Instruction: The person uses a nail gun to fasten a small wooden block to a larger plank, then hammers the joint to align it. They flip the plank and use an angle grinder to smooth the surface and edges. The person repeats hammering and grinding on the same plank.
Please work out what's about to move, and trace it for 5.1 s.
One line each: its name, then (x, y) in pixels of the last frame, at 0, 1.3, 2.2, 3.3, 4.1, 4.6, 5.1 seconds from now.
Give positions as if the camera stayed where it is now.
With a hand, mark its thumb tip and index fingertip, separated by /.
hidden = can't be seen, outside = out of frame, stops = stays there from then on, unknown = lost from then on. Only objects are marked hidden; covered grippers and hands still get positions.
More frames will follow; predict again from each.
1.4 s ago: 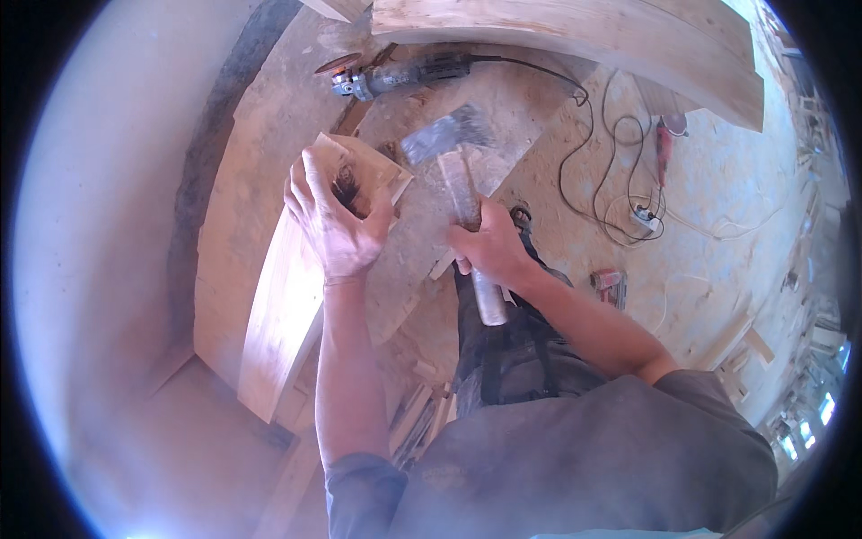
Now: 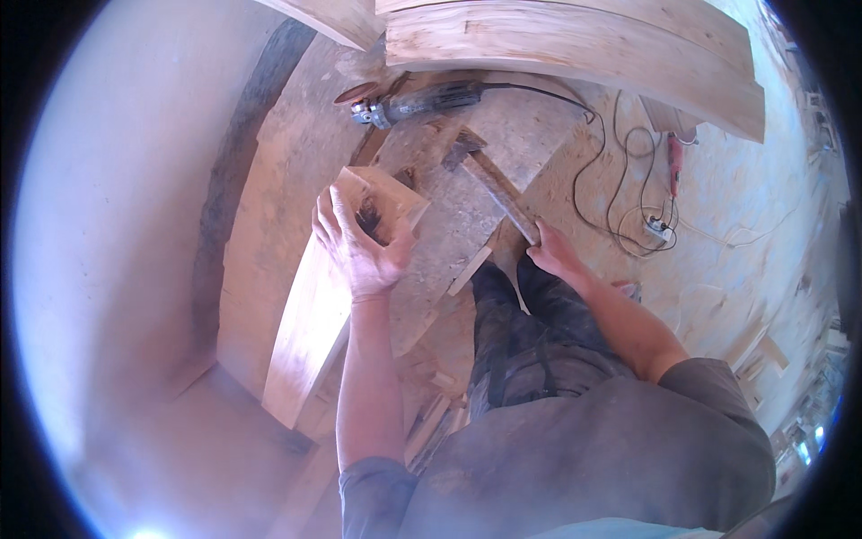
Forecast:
gray angle grinder with orange sanding disc: (412, 102) (409, 107) (494, 155) (496, 190) (504, 188) (503, 219) (509, 221)
left hand: (399, 222)/(336, 183) (399, 212)/(338, 188) (538, 188)/(541, 165) (521, 175)/(537, 182) (515, 184)/(532, 181) (526, 200)/(535, 207) (527, 204)/(538, 203)
right hand: (530, 249)/(537, 223) (452, 108)/(432, 84) (583, 183)/(541, 191) (584, 243)/(551, 226) (580, 246)/(553, 232) (573, 277)/(551, 260) (569, 280)/(546, 257)

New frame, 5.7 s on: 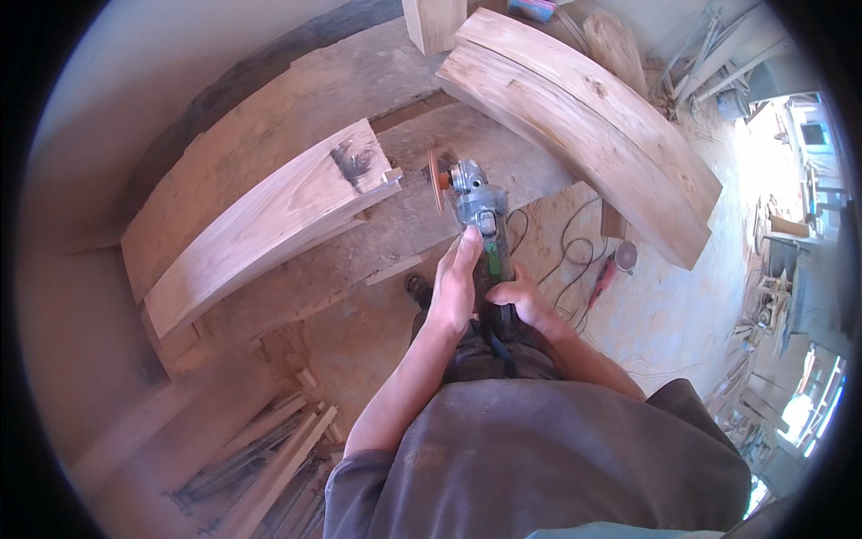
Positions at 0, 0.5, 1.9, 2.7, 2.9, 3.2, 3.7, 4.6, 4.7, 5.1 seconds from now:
right hand: (491, 296)/(474, 270) (502, 283)/(478, 262) (497, 276)/(473, 259) (500, 272)/(479, 261) (500, 273)/(480, 261) (500, 273)/(480, 259) (495, 273)/(476, 253) (490, 275)/(479, 258) stops

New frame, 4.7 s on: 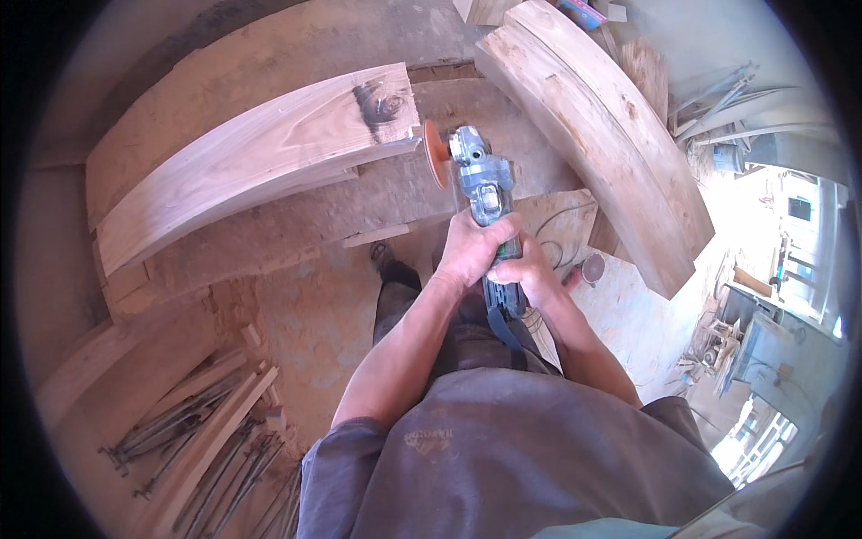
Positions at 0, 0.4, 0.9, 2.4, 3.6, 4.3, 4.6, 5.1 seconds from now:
left hand: (514, 219)/(509, 224) (513, 216)/(508, 223) (513, 213)/(510, 218) (512, 213)/(502, 221) (506, 219)/(494, 229) (498, 221)/(480, 231) (500, 219)/(482, 231) (504, 215)/(494, 227)
right hand: (494, 265)/(484, 242) (495, 263)/(483, 239) (494, 264)/(483, 229) (504, 268)/(479, 246) (493, 273)/(467, 250) stops

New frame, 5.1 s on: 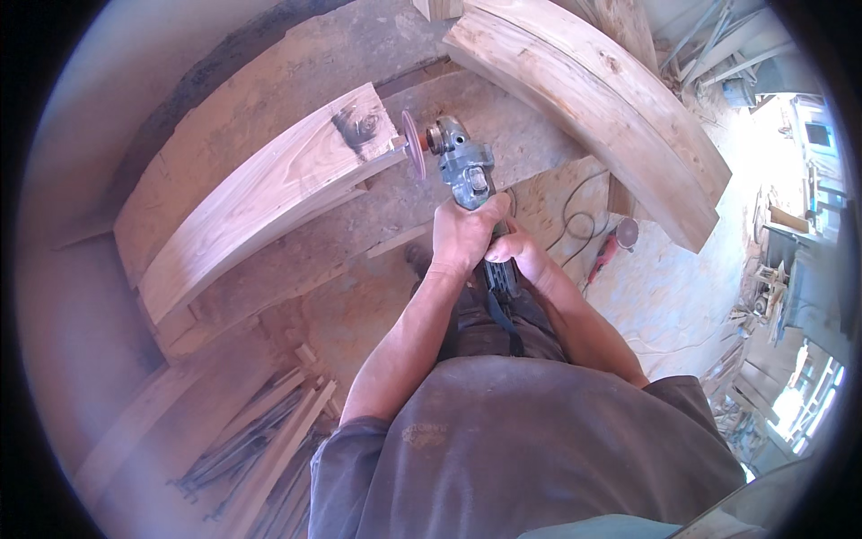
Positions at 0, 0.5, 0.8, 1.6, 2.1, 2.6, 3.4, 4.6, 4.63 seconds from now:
gray angle grinder with orange sanding disc: (470, 185) (475, 180) (477, 176) (482, 173) (481, 173) (485, 183) stops
left hand: (499, 199)/(495, 213) (504, 195)/(501, 206) (507, 190)/(507, 200) (512, 185)/(510, 192) (512, 185)/(511, 190) (515, 195)/(515, 202) (515, 191)/(517, 202) (517, 193)/(512, 205) (516, 193)/(511, 205)
right hand: (497, 253)/(467, 240) (502, 246)/(477, 222) (506, 242)/(482, 223) (511, 239)/(492, 227) (509, 240)/(491, 226) (513, 250)/(498, 232) (509, 244)/(495, 222) (526, 237)/(496, 246) (528, 236)/(496, 249)

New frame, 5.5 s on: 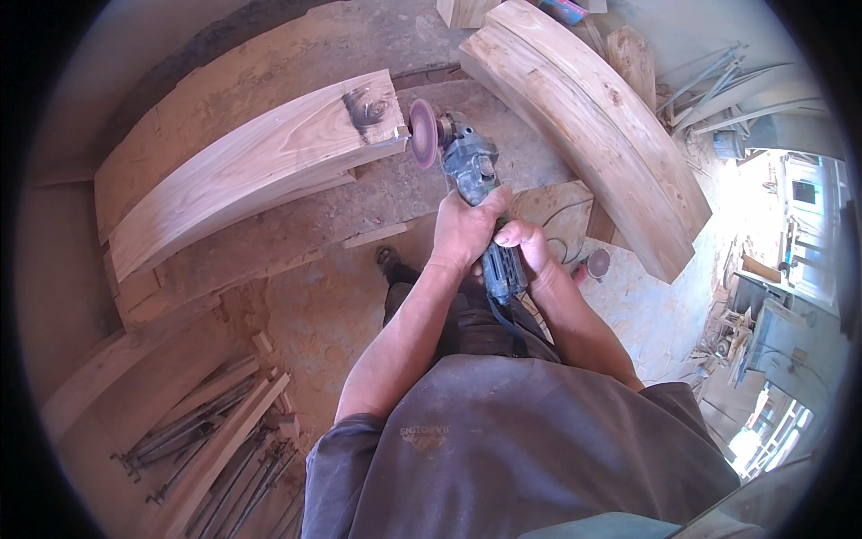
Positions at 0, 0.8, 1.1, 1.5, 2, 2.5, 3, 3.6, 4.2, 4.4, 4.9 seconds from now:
right hand: (506, 234)/(470, 244) (504, 234)/(468, 247) (498, 235)/(467, 236) (495, 236)/(468, 236) (493, 238)/(467, 234) (492, 241)/(467, 234) (497, 245)/(474, 232) (498, 240)/(474, 232) (497, 240)/(475, 229) (497, 241)/(476, 232) (497, 250)/(476, 241)

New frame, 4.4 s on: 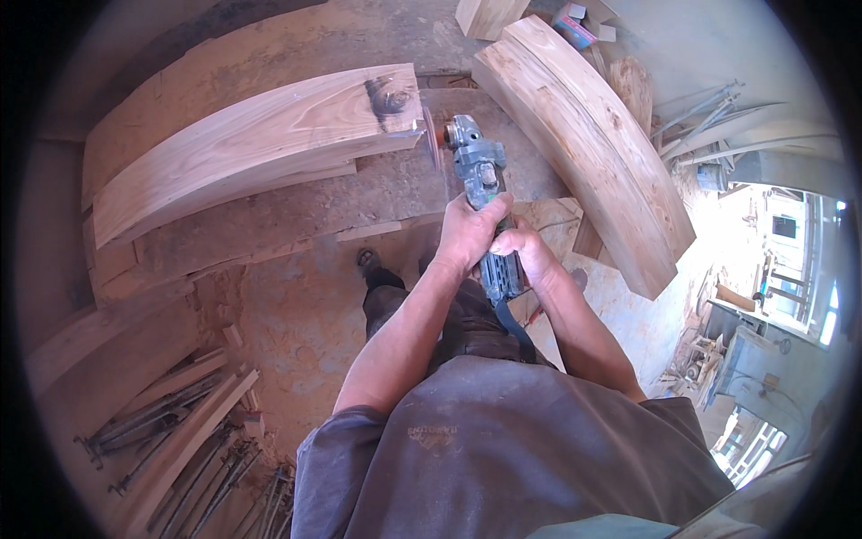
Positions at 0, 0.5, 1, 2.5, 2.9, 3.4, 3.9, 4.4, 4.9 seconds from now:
gray angle grinder with orange sanding disc: (482, 182) (478, 195) (463, 197) (478, 180) stops
left hand: (505, 200)/(500, 206) (500, 210)/(497, 221) (483, 213)/(479, 223) (501, 196)/(491, 205) (498, 193)/(490, 204) stops
right hand: (500, 243)/(477, 234) (497, 253)/(476, 243) (476, 252)/(458, 245) (496, 235)/(467, 226) (493, 234)/(465, 223) stops

